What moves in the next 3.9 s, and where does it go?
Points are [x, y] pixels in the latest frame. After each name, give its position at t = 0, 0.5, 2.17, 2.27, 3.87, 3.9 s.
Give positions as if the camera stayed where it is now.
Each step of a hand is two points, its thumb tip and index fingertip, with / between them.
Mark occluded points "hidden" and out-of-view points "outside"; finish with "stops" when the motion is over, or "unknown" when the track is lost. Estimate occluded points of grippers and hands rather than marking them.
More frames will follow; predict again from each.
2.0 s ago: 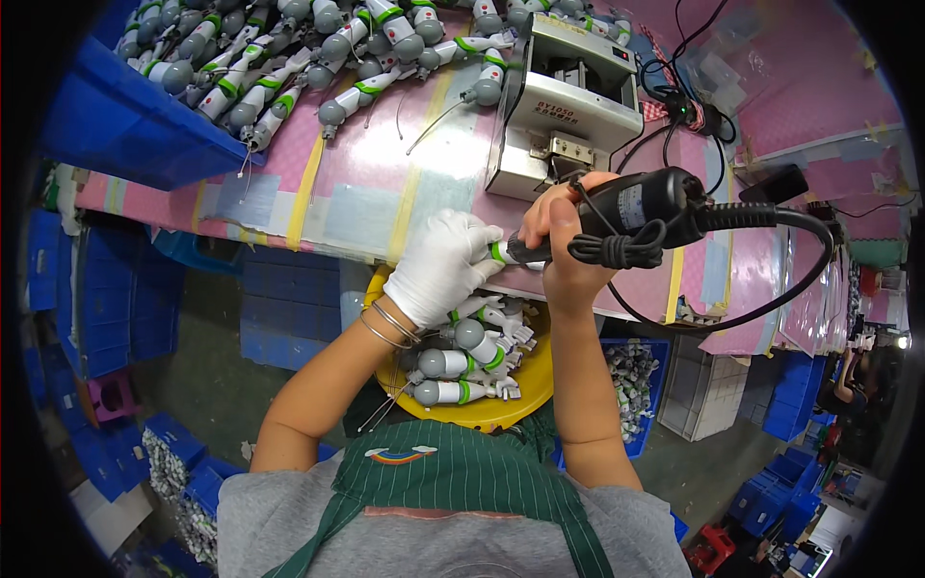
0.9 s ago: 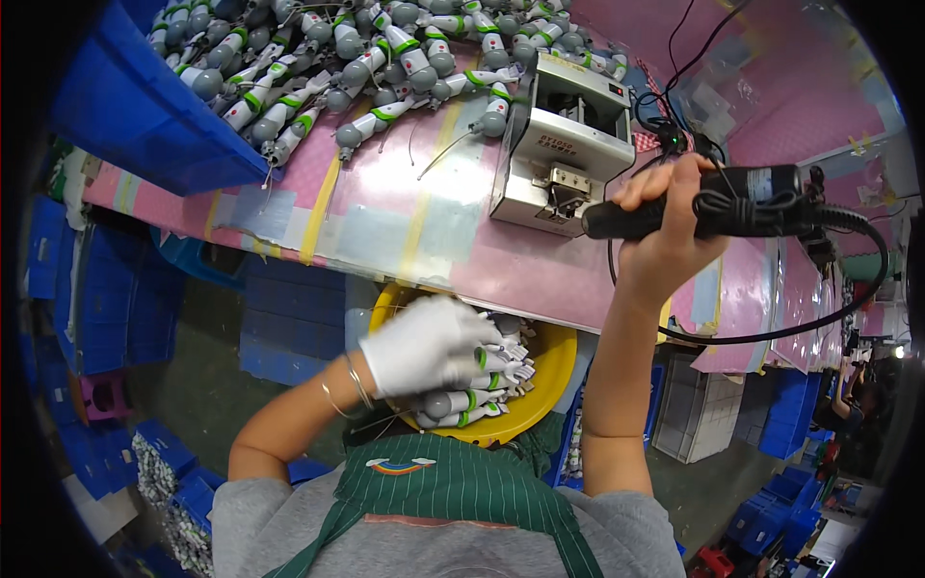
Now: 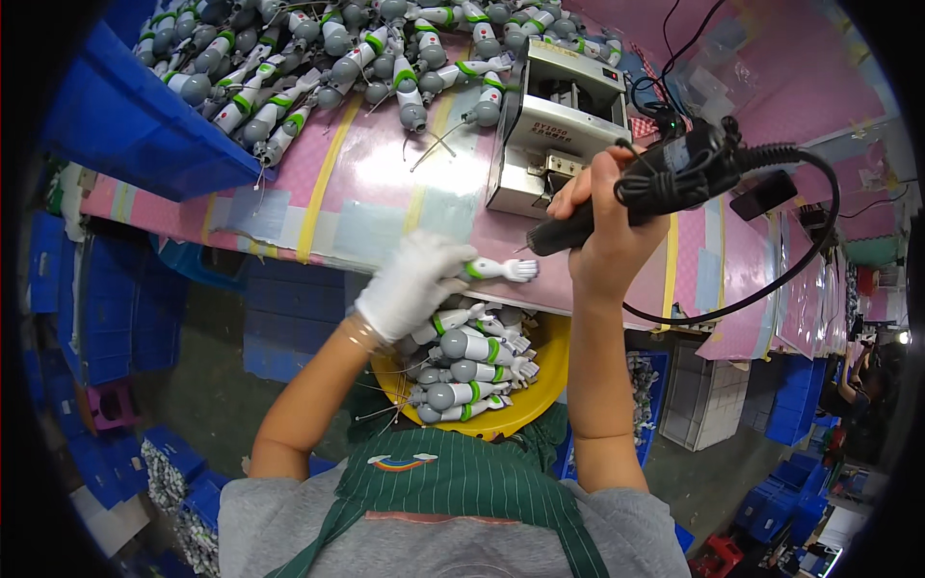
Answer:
black electric screwdriver: [636, 191] [602, 216] [672, 161] [665, 163] [602, 222] [601, 224]
white and green toy arm: [477, 269] [497, 274] hidden hidden hidden hidden
white and green toy arm: [405, 87] [405, 87] [435, 90] [416, 106] [495, 258] [495, 258]
left hand: [453, 284]/[469, 254] [479, 287]/[495, 259] [432, 98]/[409, 86] [438, 112]/[430, 95] [493, 270]/[495, 245] [493, 270]/[495, 245]
right hand: [595, 161]/[605, 151] [551, 198]/[572, 181] [637, 133]/[629, 147] [656, 120]/[649, 125] [552, 198]/[569, 190] [553, 199]/[569, 190]

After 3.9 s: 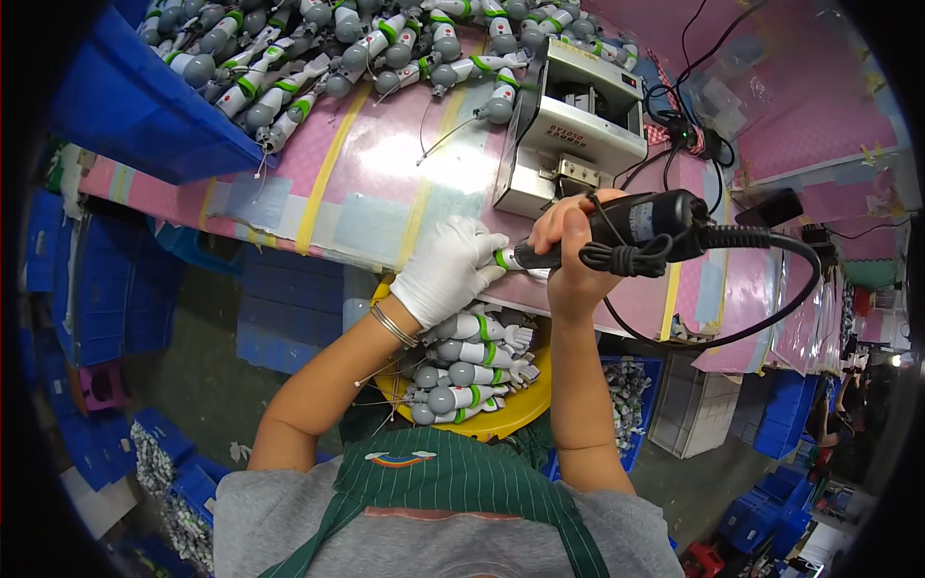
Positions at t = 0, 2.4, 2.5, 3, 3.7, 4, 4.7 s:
black electric screwdriver: [614, 234] [723, 260] [707, 249] [698, 169] [669, 195] [666, 218] [620, 233]
white and green toy arm: [503, 260] [476, 336] stops
white and green toy arm: [476, 68] [476, 68] [476, 68] [476, 68] [471, 80] [421, 220] [506, 269]
right hand: [567, 205]/[584, 197] [735, 227]/[719, 223] [716, 209]/[701, 200] [671, 128]/[675, 126] [638, 158]/[655, 143] [631, 186]/[648, 177] [572, 207]/[595, 193]

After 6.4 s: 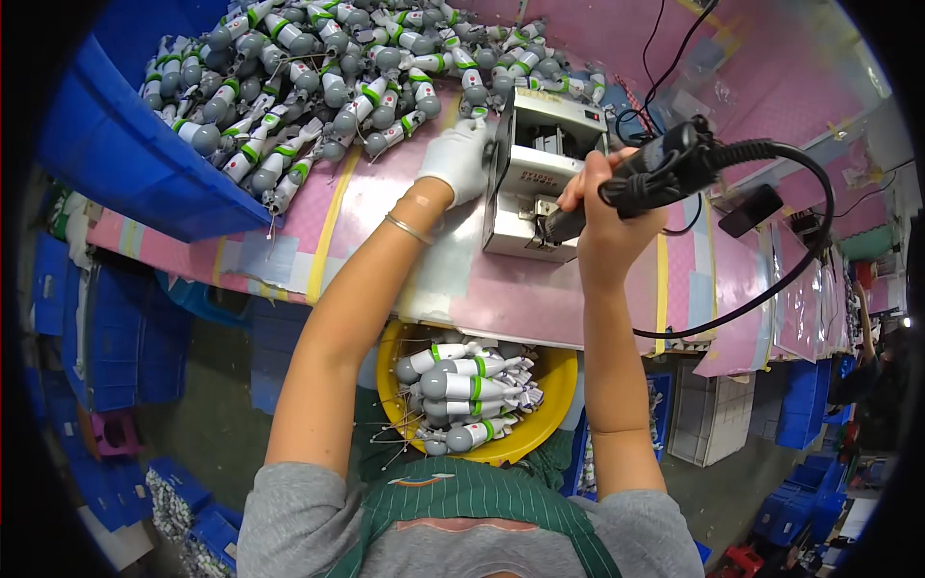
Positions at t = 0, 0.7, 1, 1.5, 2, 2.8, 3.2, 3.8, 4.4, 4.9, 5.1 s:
black electric screwdriver: [633, 184] [622, 229] [605, 251] [584, 265] [580, 262] [653, 182] [639, 185] [608, 247] [614, 242] [602, 269] [617, 268]
white and green toy arm: [480, 133] [472, 289] [499, 301] [499, 300] [500, 298] [502, 354] stops
white and green toy arm: [399, 131] [399, 131] [399, 131] [399, 131] [399, 131] [397, 130] [369, 176] [502, 301] [503, 308] [498, 295] [497, 291]
left hand: [479, 162]/[482, 141] [457, 309]/[459, 276] [488, 315]/[495, 288] [491, 315]/[490, 288] [493, 312]/[492, 289] [391, 115]/[384, 83] [367, 190]/[360, 163] [491, 317]/[492, 293] [489, 323]/[491, 296] [487, 312]/[483, 285] [486, 307]/[485, 277]
right hand: [588, 158]/[606, 154] [587, 206]/[594, 197] [570, 230]/[583, 215] [540, 253]/[555, 243] [538, 240]/[550, 246] [613, 151]/[629, 146] [595, 159]/[607, 154] [560, 231]/[585, 212] [573, 224]/[591, 206] [562, 258]/[581, 241] [576, 255]/[596, 234]

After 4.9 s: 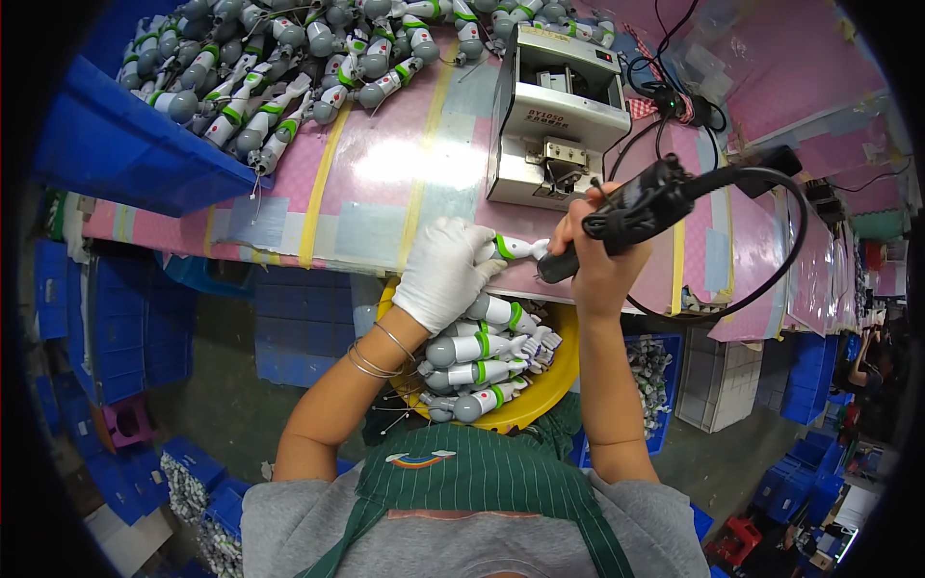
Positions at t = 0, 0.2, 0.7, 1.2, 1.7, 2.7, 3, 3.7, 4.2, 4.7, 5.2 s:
black electric screwdriver: [619, 221] [636, 221] [615, 207] [647, 218] [667, 233] [610, 195] [603, 199] [599, 192] [657, 131] [669, 167] [637, 197]
white and green toy arm: [504, 249] [503, 245] [502, 240] [507, 253] [505, 252] [505, 248] [505, 246] [506, 252] [508, 376] stops
white and green toy arm: [392, 82] [392, 82] [392, 82] [392, 82] [392, 82] [392, 82] [392, 82] [392, 82] [392, 82] [405, 120] [500, 255]
left hand: [492, 267]/[487, 239] [491, 262]/[489, 230] [495, 255]/[492, 229] [520, 275]/[525, 252] [517, 266]/[518, 249] [501, 265]/[499, 236] [500, 266]/[502, 235] [495, 267]/[499, 242] [489, 265]/[496, 235] [395, 129]/[392, 114] [486, 270]/[494, 236]
right hand: [575, 208]/[595, 189] [591, 204]/[612, 182] [568, 191]/[586, 174] [606, 194]/[615, 167] [647, 207]/[647, 164] [562, 180]/[580, 161] [549, 188]/[564, 171] [545, 176]/[563, 164] [621, 95]/[636, 102] [632, 134]/[639, 126] [592, 173]/[604, 156]

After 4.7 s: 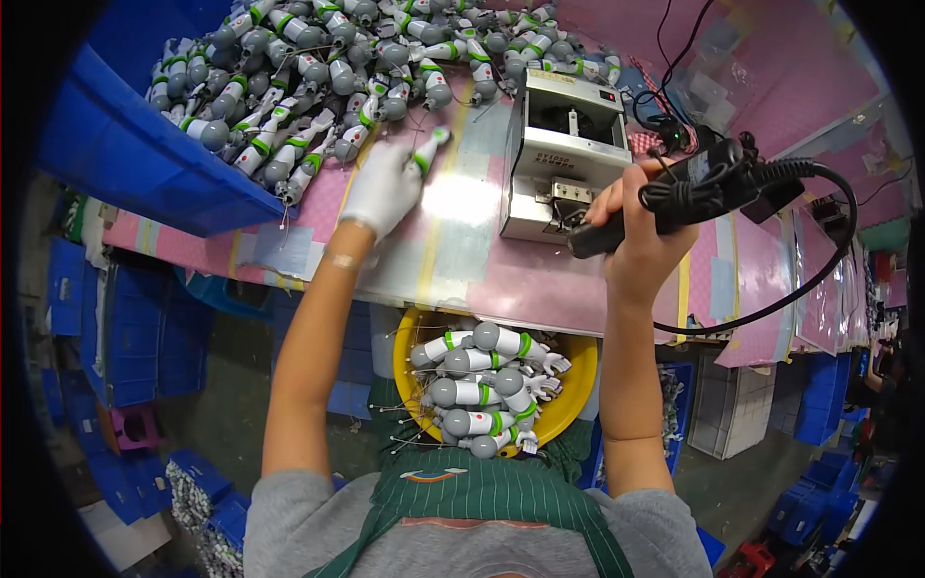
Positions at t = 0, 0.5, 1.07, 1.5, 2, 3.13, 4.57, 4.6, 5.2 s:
black electric screwdriver: [665, 202] [635, 234] [599, 249] [601, 256] [662, 243] [650, 154] [592, 249] [591, 251] [585, 240]
white and green toy arm: [422, 159] [510, 288] [508, 284] [509, 284] [520, 328] hidden hidden hidden hidden
white and green toy arm: [357, 131] [357, 131] [357, 131] [357, 131] [357, 131] [360, 166] [507, 288] stops
left hand: [412, 166]/[409, 151] [498, 302]/[505, 270] [511, 297]/[510, 274] [513, 297]/[508, 277] [525, 335]/[523, 317] [365, 174]/[353, 155] [506, 301]/[503, 276] stops
right hand: [629, 174]/[636, 165] [593, 212]/[604, 195] [549, 236]/[566, 222] [547, 238]/[567, 227] [638, 209]/[642, 194] [594, 132]/[610, 132] [546, 237]/[563, 222] [545, 238]/[562, 222] [532, 226]/[550, 219]

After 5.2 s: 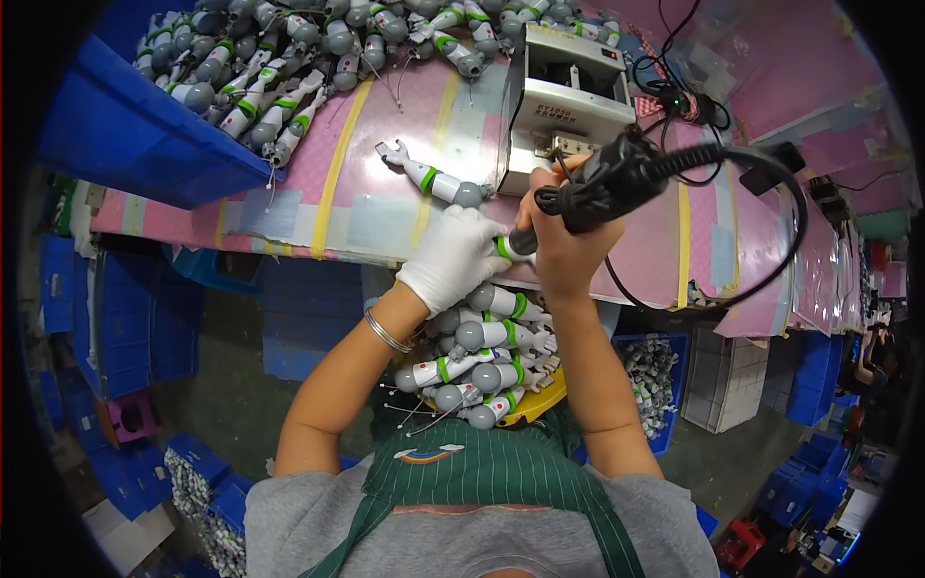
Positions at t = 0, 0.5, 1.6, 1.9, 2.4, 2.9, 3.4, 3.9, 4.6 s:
black electric screwdriver: [593, 195] [677, 123] [608, 194] [604, 195] [593, 198] [685, 160] [618, 184] stops
yellow plastic basin: [483, 350] [483, 350] [483, 350] [483, 350] [483, 350] [483, 350] [483, 350] [471, 317] [603, 399]
white and green toy arm: [503, 247] [490, 363] [490, 363] [490, 363] [490, 363] [490, 363] hidden hidden hidden
white and green toy arm: [431, 181] [431, 181] [505, 244] [505, 245] [503, 246] [505, 284] [500, 300] stops
left hand: [500, 258]/[498, 237] [488, 234]/[474, 210] [508, 256]/[507, 235] [509, 253]/[505, 234] [510, 254]/[504, 235] [502, 305]/[510, 270] [470, 341]/[484, 305] [380, 283]/[379, 272] [570, 304]/[572, 309]
right hand: [536, 180]/[555, 175] [630, 89]/[645, 92] [551, 179]/[569, 167] [549, 187]/[565, 174] [537, 182]/[556, 179] [664, 128]/[675, 136] [575, 329]/[591, 324] [519, 376]/[514, 361] [590, 469]/[595, 447]

